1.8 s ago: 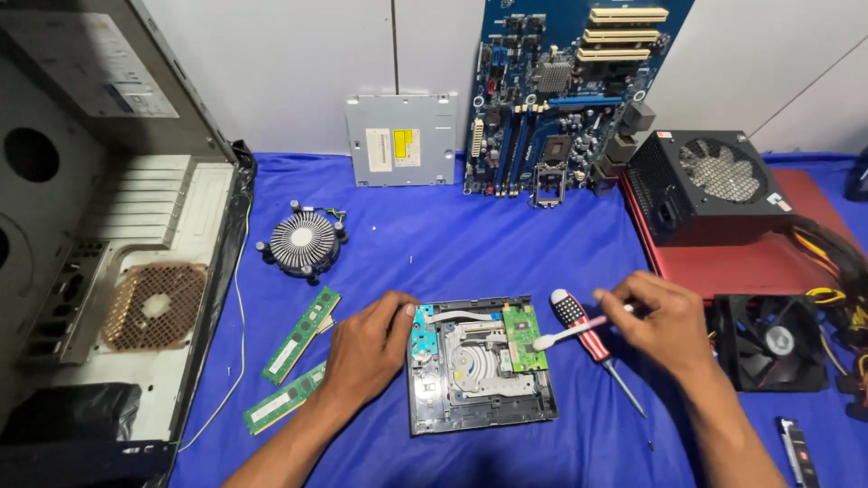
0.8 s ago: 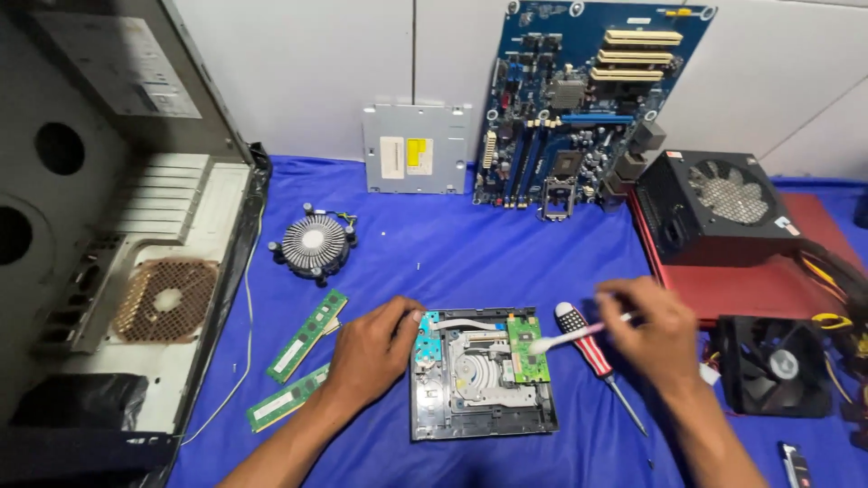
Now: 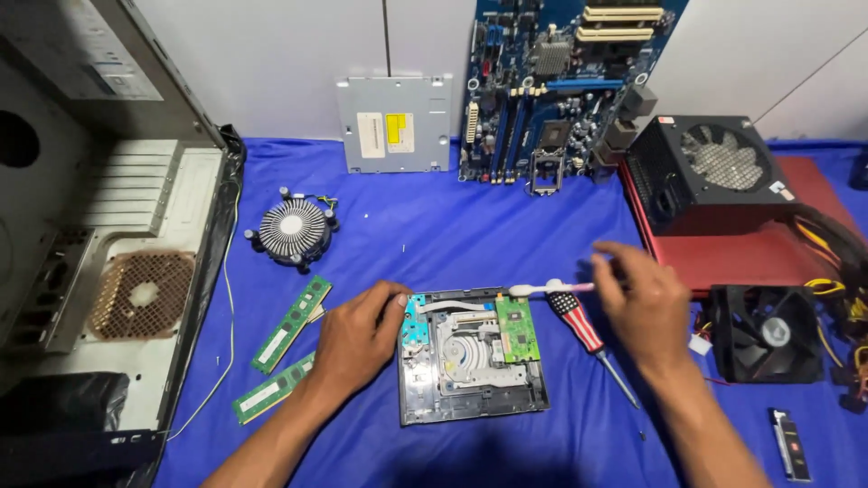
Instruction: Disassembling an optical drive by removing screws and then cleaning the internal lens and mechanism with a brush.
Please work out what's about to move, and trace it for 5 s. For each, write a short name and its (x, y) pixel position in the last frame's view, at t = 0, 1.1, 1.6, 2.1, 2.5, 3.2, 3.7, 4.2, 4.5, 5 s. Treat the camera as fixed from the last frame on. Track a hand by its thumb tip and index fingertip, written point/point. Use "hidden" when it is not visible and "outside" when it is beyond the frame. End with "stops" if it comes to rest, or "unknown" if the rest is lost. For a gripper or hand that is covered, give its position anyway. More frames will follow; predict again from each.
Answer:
white and pink toothbrush: (559, 287) (563, 297) (567, 320) (549, 335) (556, 312) (558, 308) (557, 298) (544, 284) (546, 281) (456, 296)
right hand: (596, 257)/(596, 248) (598, 268)/(600, 271) (597, 278)/(620, 299) (575, 295)/(603, 317) (592, 274)/(615, 300) (596, 271)/(616, 304) (601, 264)/(617, 296) (586, 253)/(599, 283) (589, 248)/(600, 277) (496, 308)/(488, 294)

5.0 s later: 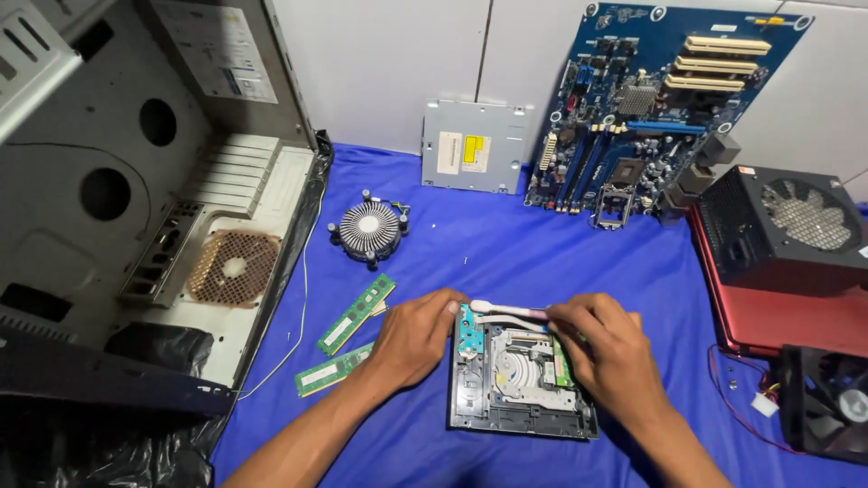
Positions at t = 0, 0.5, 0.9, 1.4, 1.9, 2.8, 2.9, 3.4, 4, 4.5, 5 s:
white and pink toothbrush: (517, 312) (512, 333) (512, 332) (505, 327) (564, 314) (625, 323) (595, 327) (608, 359) (593, 323) (595, 326) (620, 354)
left hand: (452, 305)/(466, 305) (456, 306)/(467, 308) (455, 307)/(467, 307) (457, 305)/(467, 307) (459, 306)/(471, 304) (456, 307)/(468, 308) (457, 308)/(468, 309) (457, 308)/(468, 310) (546, 410)/(552, 365) (536, 394)/(528, 368) (524, 382)/(520, 364)
right hand: (554, 329)/(549, 314) (549, 345)/(544, 336) (552, 343)/(546, 337) (543, 345)/(542, 331) (599, 326)/(601, 321) (648, 329)/(659, 329) (623, 337)/(630, 335) (637, 362)/(637, 360) (617, 331)/(622, 329) (622, 334)/(626, 328) (637, 349)/(647, 346)

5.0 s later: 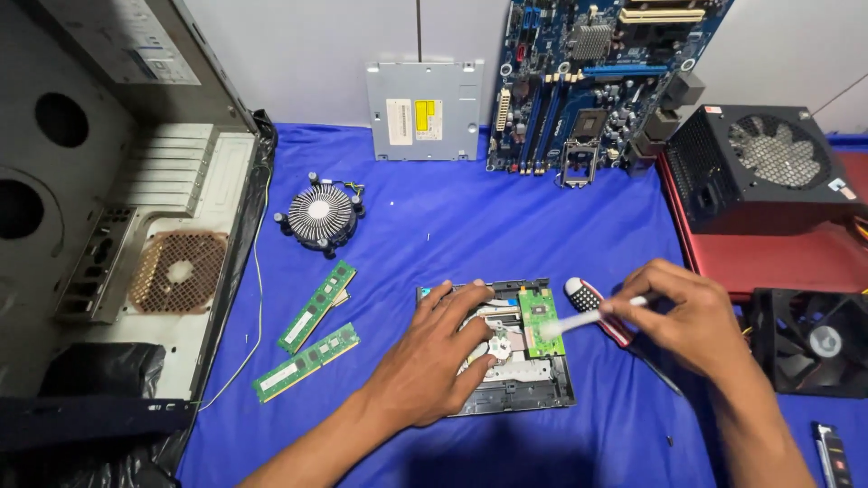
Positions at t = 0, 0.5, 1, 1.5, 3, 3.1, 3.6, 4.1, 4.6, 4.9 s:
white and pink toothbrush: (589, 317) (592, 299) (579, 284) (574, 284) (570, 258) (558, 260) (469, 265) (475, 335) (550, 345) (564, 344)
opened optical drive: (492, 348) (497, 347) (489, 305) stops
left hand: (490, 359)/(485, 340) (502, 440)/(511, 311) (482, 375)/(450, 255) (369, 274)/(385, 240) (374, 273)/(364, 227) (380, 277)/(370, 226) (402, 300)/(411, 245) stops
right hand: (605, 310)/(615, 306) (608, 292)/(626, 294) (605, 279)/(619, 285) (598, 283)/(609, 284) (601, 265)/(603, 264) (588, 268)/(587, 267) (519, 279)/(500, 272) (522, 322)/(499, 332) (599, 326)/(579, 335) (607, 327)/(592, 338)

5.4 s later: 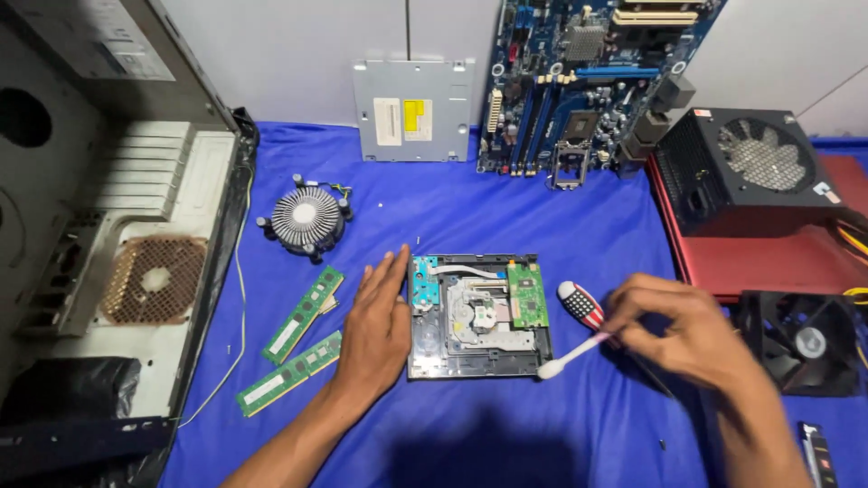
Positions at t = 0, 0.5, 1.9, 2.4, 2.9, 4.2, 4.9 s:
white and pink toothbrush: (580, 350) (559, 318) (484, 368) (489, 356) (471, 353) (476, 357) (489, 362)
left hand: (395, 302)/(406, 249) (396, 300)/(406, 250) (400, 300)/(408, 253) (415, 296)/(408, 252) stops
right hand: (615, 328)/(608, 337) (614, 304)/(594, 308) (493, 347)/(483, 321) (517, 340)/(498, 320) (497, 335)/(494, 320) (511, 340)/(491, 324) (511, 344)/(495, 324)

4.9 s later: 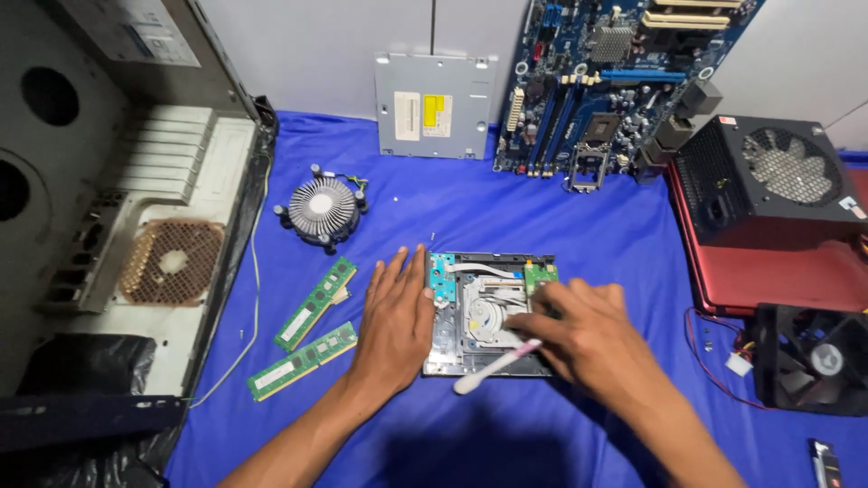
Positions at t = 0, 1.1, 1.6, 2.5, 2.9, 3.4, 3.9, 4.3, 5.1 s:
white and pink toothbrush: (499, 363) (480, 376) (501, 372) (485, 372) (486, 373) (502, 371) (499, 369) (487, 368) (497, 366)
right hand: (522, 347)/(507, 325) (500, 346)/(485, 324) (524, 347)/(506, 324) (506, 345)/(487, 324) (503, 349)/(499, 339) (524, 347)/(515, 332) (527, 340)/(510, 325) (508, 343)/(493, 318) (526, 344)/(523, 329)

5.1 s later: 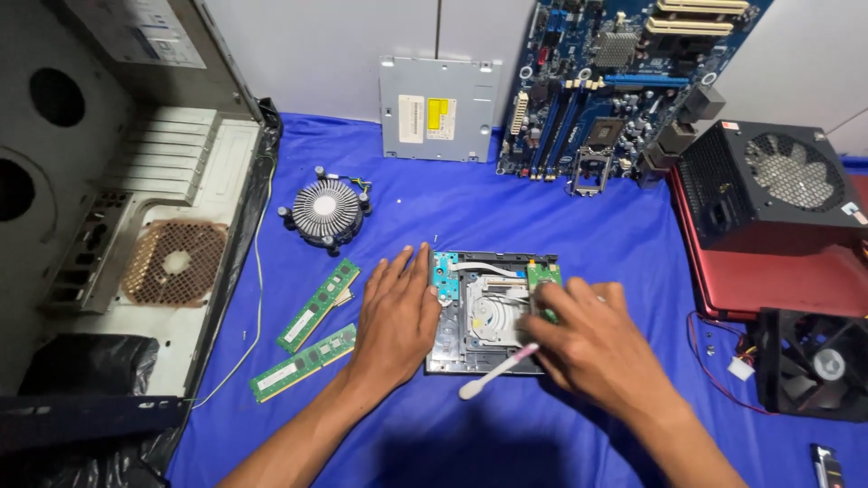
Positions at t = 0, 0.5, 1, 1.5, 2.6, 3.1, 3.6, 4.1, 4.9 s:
white and pink toothbrush: (500, 367) (524, 326) (562, 330) (523, 336) (517, 283) (519, 272) (490, 274) (481, 266) (515, 364)
left hand: (431, 292)/(427, 247) (431, 293)/(426, 247) (430, 293)/(426, 248) (430, 292)/(426, 247) (429, 289)/(423, 249) (428, 292)/(424, 247) (423, 290)/(425, 247) (422, 291)/(426, 248) (443, 270)/(452, 243)
right hand: (530, 346)/(526, 331) (549, 333)/(549, 316) (585, 333)/(597, 328) (550, 342)/(549, 333) (550, 293)/(548, 292) (565, 294)/(553, 278) (537, 301)/(515, 288) (527, 285)/(509, 277) (574, 372)/(545, 365)

